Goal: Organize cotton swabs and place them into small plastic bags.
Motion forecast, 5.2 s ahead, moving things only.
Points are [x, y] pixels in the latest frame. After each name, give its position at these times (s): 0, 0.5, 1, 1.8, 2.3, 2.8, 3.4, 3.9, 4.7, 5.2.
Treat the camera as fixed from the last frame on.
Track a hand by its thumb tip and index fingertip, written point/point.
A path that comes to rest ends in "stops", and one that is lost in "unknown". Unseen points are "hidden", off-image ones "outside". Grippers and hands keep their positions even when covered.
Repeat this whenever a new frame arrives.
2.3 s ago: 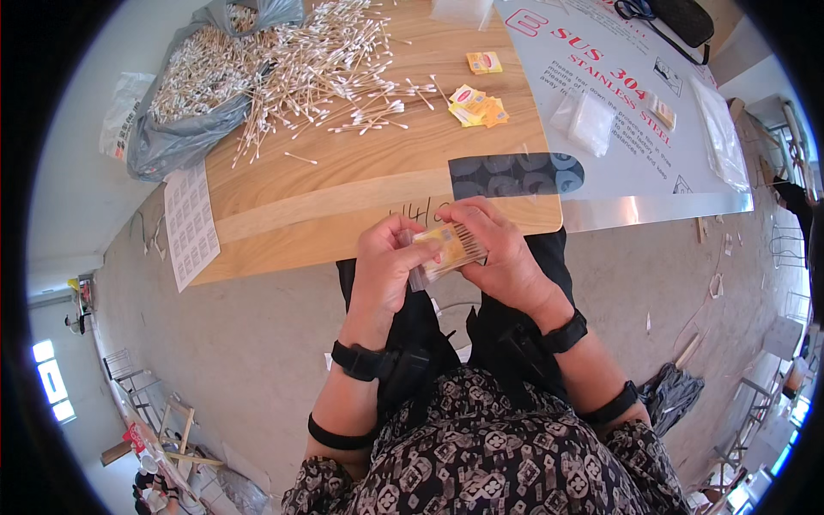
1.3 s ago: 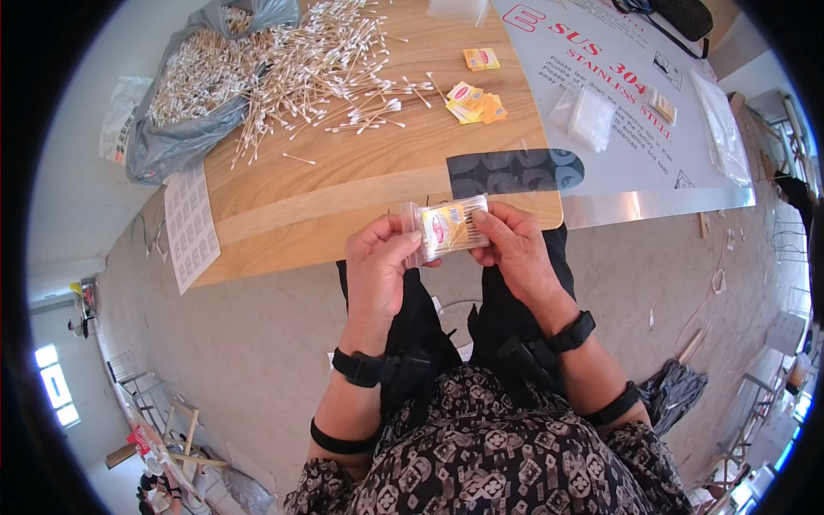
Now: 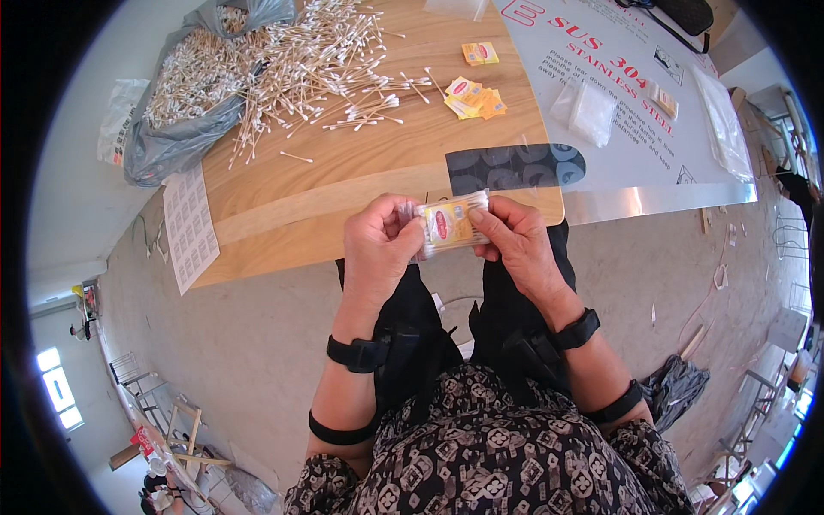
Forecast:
filled cotton swab packet with yellow label: [453, 223] [455, 216] [443, 212] [463, 226] [478, 205] [667, 108] stops
small clear plastic bag: hidden hidden hidden hidden hidden hidden [613, 112] [574, 149] [572, 157] [578, 166]
left hand: [419, 218]/[422, 210] [419, 211]/[425, 205] [417, 215]/[430, 201] [444, 235]/[448, 204] [456, 219]/[460, 206] [454, 216]/[460, 216] [460, 215]/[465, 216] [571, 158]/[557, 159] [553, 163]/[550, 177] [553, 167]/[550, 171]
right hand: [472, 209]/[464, 222] [465, 226]/[465, 214] [441, 237]/[456, 206] [451, 231]/[464, 201] [492, 211]/[490, 201] [615, 134]/[612, 137] [611, 123]/[610, 126] [566, 168]/[560, 175] [552, 186]/[550, 186] [573, 186]/[577, 194]

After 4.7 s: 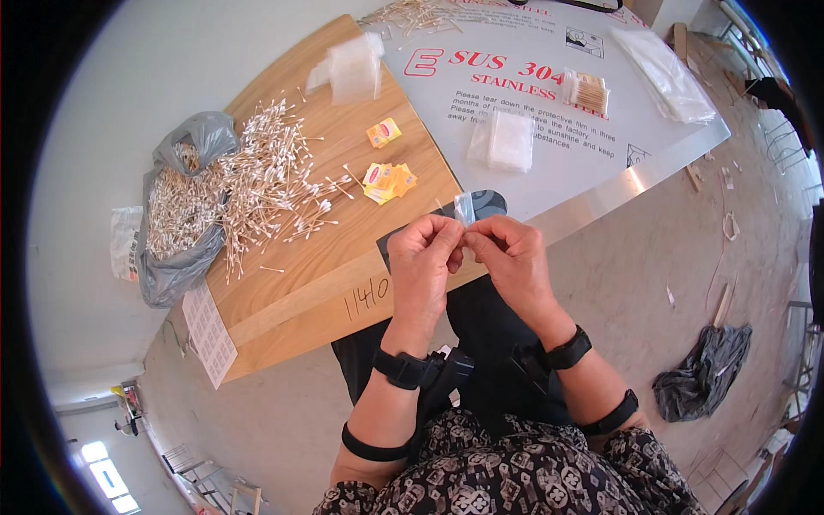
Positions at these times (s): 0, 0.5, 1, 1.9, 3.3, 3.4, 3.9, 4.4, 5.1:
small clear plastic bag: [465, 211] [478, 215] [501, 194] [496, 202] [475, 220] [481, 215] [475, 212] stops
bunch of wooden cotton swabs: hidden hidden hidden hidden hidden hidden [320, 210] [354, 234] [357, 257]
left hand: [457, 220]/[459, 234] [465, 220]/[463, 225] [489, 174]/[486, 173] [479, 191]/[490, 182] [439, 215]/[434, 206] [408, 231]/[405, 218] [330, 219]/[317, 199] [357, 240]/[348, 231] [383, 297]/[354, 258]
right hand: [465, 240]/[467, 239] [489, 231]/[496, 237] [526, 189]/[514, 198] [508, 204]/[508, 205] [467, 242]/[482, 253] [494, 237]/[504, 239] [415, 274]/[410, 269] [408, 277]/[406, 274] [379, 269]/[375, 254]

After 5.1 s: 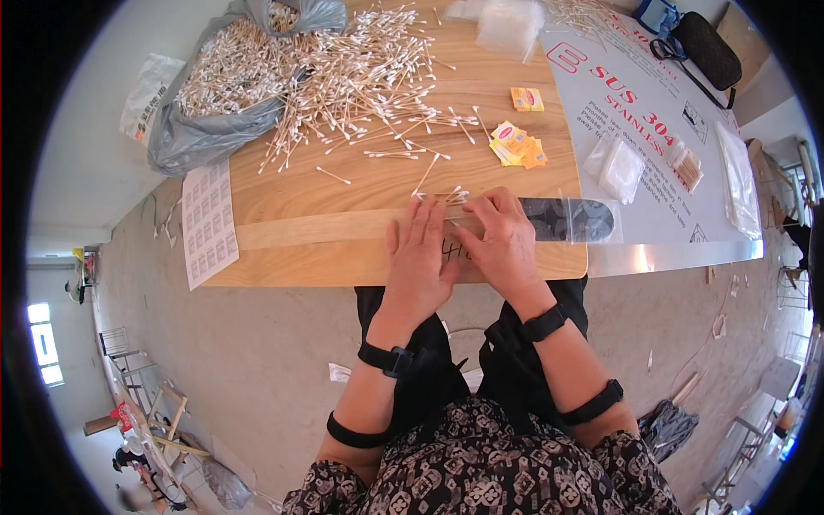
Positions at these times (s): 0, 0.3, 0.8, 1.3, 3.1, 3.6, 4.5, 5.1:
bunch of wooden cotton swabs: [445, 205] [441, 208] [441, 218] [444, 219] [443, 224] [441, 222] [440, 223] [443, 215]
left hand: [449, 258]/[440, 204] [418, 227]/[418, 202] [417, 227]/[419, 221] [419, 224]/[428, 211] [406, 185]/[402, 177] [421, 189]/[416, 187] [420, 189]/[414, 186] [439, 160]/[437, 155]
right hand: [465, 228]/[471, 212] [467, 232]/[470, 229] [466, 239]/[468, 231] [475, 234]/[472, 220] [465, 226]/[472, 202] [468, 226]/[473, 207] stops

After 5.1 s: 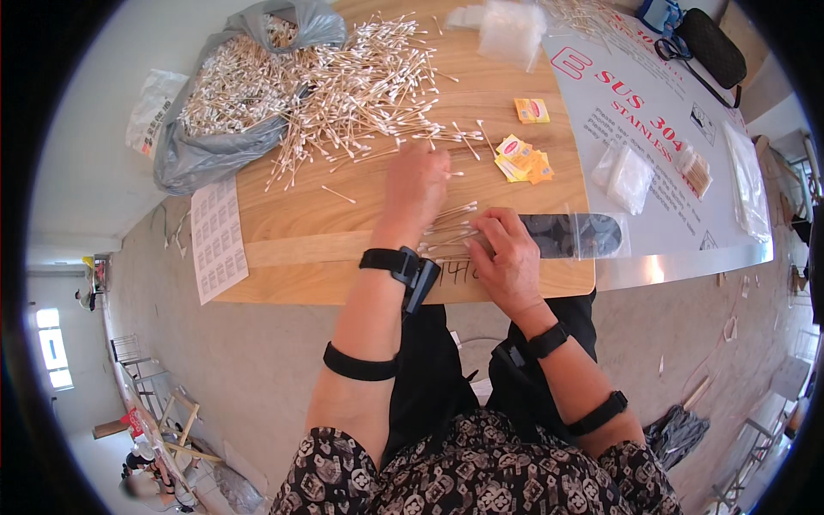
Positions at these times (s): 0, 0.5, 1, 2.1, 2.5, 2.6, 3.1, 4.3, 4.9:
bunch of wooden cotton swabs: [451, 232] [447, 233] [448, 230] [451, 232] [452, 231] [453, 231] [456, 227] [475, 219] [474, 224]
left hand: [447, 175]/[444, 170] [397, 176]/[389, 178] [420, 161]/[411, 161] [434, 199]/[429, 196] [434, 203]/[431, 199] [433, 201]/[432, 198] [464, 238]/[448, 202] [466, 223]/[441, 184] [442, 186]/[437, 164]
right hand: [476, 244]/[479, 225] [476, 245]/[479, 226] [477, 244]/[479, 226] [479, 243]/[481, 225] [479, 244]/[482, 227] [480, 243]/[481, 227] [509, 228]/[510, 211] [500, 187]/[496, 168] [509, 185]/[499, 170]

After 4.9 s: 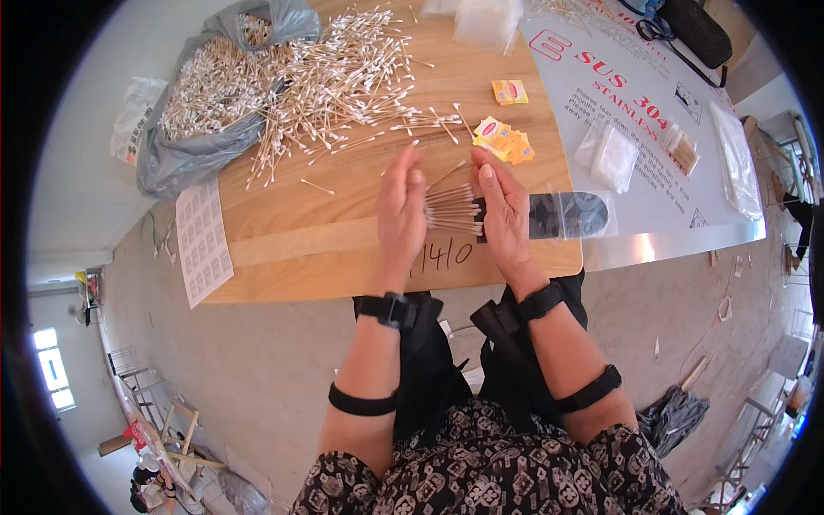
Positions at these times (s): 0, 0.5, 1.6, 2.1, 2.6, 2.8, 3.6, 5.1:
bunch of wooden cotton swabs: [452, 210] [460, 211] [456, 223] [452, 229] [454, 234] [454, 235] [459, 219] [534, 214]
left hand: [417, 174]/[411, 152] [471, 222]/[442, 176] [401, 194]/[404, 171] [465, 250]/[440, 202] [466, 258]/[440, 206] [469, 259]/[442, 209] [474, 262]/[443, 209] [534, 261]/[524, 204]
right hand: [486, 167]/[475, 153] [507, 185]/[486, 166] [476, 200]/[472, 174] [471, 248]/[461, 205] [469, 248]/[461, 206] [464, 251]/[462, 205] [473, 261]/[473, 207] [560, 213]/[564, 218]

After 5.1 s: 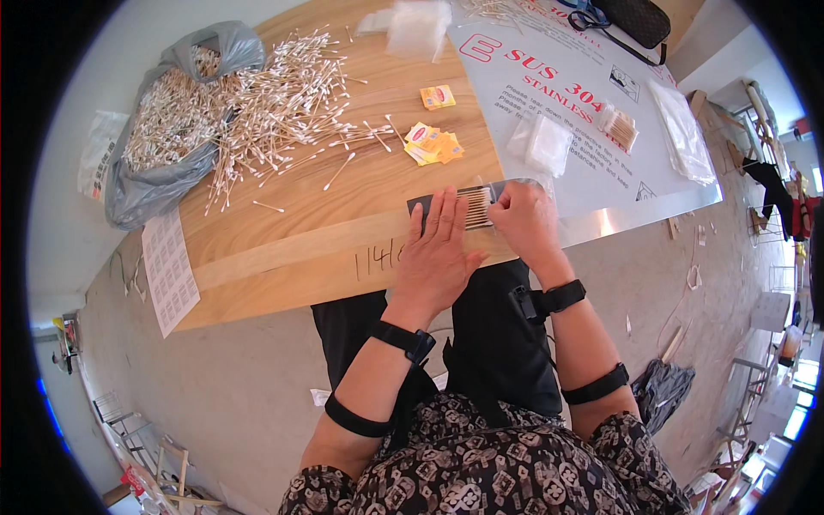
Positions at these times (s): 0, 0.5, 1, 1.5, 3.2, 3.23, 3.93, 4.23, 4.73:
small clear plastic bag: [520, 193] [519, 200] [509, 201] stops
bunch of wooden cotton swabs: [472, 207] [491, 203] [485, 205] [487, 206] stops
yellow paper label: hidden hidden hidden hidden [470, 205] [471, 206] [493, 205] stops
left hand: [479, 253]/[462, 199] [496, 241]/[470, 191] unknown
right hand: [498, 204]/[503, 209] [552, 197]/[554, 202] [513, 189]/[507, 191] [514, 191]/[506, 191] [514, 191]/[505, 191] [514, 192]/[505, 191] [513, 193]/[505, 194] [515, 192]/[507, 191] [506, 189]/[513, 182]

